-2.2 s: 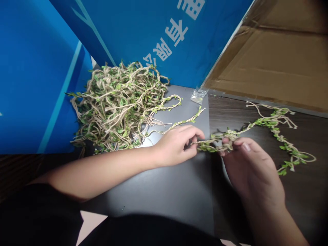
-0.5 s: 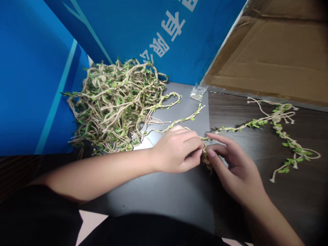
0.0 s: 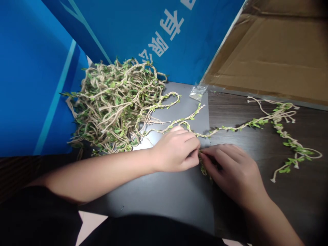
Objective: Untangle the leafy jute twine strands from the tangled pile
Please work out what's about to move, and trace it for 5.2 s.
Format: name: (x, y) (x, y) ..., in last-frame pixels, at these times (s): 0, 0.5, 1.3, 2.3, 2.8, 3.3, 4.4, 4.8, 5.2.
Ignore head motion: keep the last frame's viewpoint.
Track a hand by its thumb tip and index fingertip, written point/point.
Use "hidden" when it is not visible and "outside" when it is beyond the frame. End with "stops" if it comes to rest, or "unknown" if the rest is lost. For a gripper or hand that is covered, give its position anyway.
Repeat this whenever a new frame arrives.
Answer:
leafy jute twine strand: (205, 136) (205, 138) (205, 138) (205, 140) (205, 142) (196, 135) (190, 138) (191, 138) (189, 140)
left hand: (196, 150)/(194, 152) (196, 153)/(194, 154) (195, 152)/(193, 153) (194, 151)/(192, 153) (194, 149)/(192, 151) (193, 137)/(188, 141) (185, 140)/(184, 139) (183, 140)/(182, 143) (184, 141)/(183, 144)
right hand: (203, 157)/(203, 156) (206, 158)/(208, 158) (205, 157)/(208, 159) (202, 157)/(202, 156) (205, 157)/(204, 157) (197, 142)/(195, 143) (193, 139)/(191, 139) (198, 136)/(196, 138) (189, 149)/(192, 147)

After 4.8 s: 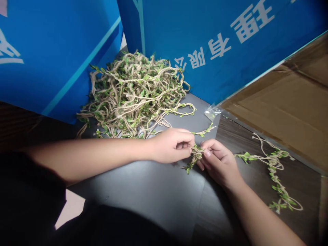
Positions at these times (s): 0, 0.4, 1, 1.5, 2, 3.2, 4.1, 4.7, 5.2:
leafy jute twine strand: (197, 152) (193, 153) (193, 151) (197, 152) (191, 147) (197, 143) (207, 143) (203, 136) (204, 134)
left hand: (189, 150)/(187, 153) (189, 152)/(187, 155) (186, 149)/(186, 152) (186, 149)/(185, 151) (188, 143)/(185, 145) (199, 154)/(190, 147) (185, 142)/(185, 141) (181, 126)/(189, 130) (183, 127)/(194, 124)
right hand: (204, 152)/(201, 153) (191, 161)/(195, 160) (191, 162)/(196, 163) (206, 156)/(204, 158) (197, 154)/(195, 151) (197, 151)/(199, 149) (218, 145)/(216, 146) (212, 144)/(212, 138) (211, 146)/(209, 139)

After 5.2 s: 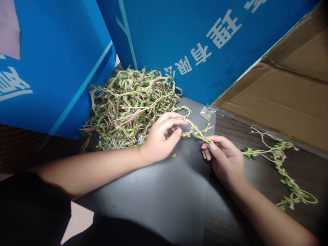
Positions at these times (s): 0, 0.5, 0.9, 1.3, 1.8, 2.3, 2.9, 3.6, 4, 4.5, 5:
leafy jute twine strand: (200, 135) (198, 144) (200, 153) (196, 150) (194, 151) (193, 154) (192, 150) (192, 148) (192, 150) (191, 148) (196, 149)
left hand: (179, 130)/(188, 126) (187, 143)/(189, 141) (196, 154)/(188, 152) (194, 152)/(190, 152) (191, 150)/(189, 153) (188, 151)/(186, 154) (187, 153)/(185, 155) (186, 151)/(185, 154) (187, 152)/(186, 154) (187, 149)/(185, 152) (184, 146)/(184, 149)
right hand: (210, 145)/(207, 139) (200, 149)/(197, 142) (197, 156)/(192, 141) (198, 155)/(191, 144) (196, 155)/(193, 154) (195, 155)/(196, 157) (193, 157)/(193, 156) (194, 156)/(192, 154) (194, 157)/(195, 157) (195, 156)/(192, 152) (202, 151)/(200, 155)

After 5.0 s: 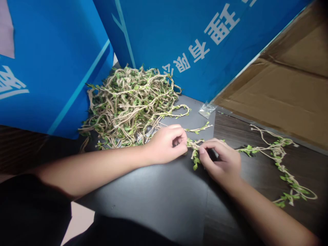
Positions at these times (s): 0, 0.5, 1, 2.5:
leafy jute twine strand: (195, 147) (193, 147) (190, 150) (191, 140)
left hand: (183, 144)/(183, 147) (183, 144)/(183, 147) (185, 144)/(183, 148) (186, 144)/(188, 141)
right hand: (201, 149)/(199, 153) (198, 150)/(196, 150) (190, 159)/(195, 158) (199, 153)/(191, 144)

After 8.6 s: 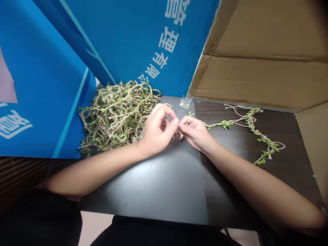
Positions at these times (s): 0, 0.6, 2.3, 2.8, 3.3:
leafy jute twine strand: (179, 130) (179, 127) (208, 104) (159, 82) (109, 60)
left hand: (180, 124)/(177, 120) (177, 130)/(177, 130) (177, 126)/(169, 136) unknown

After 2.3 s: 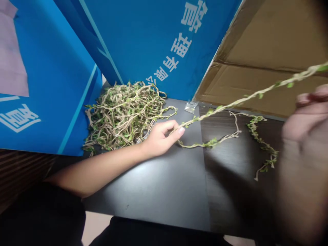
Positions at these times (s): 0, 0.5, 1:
leafy jute twine strand: (218, 110) (171, 86) (124, 61)

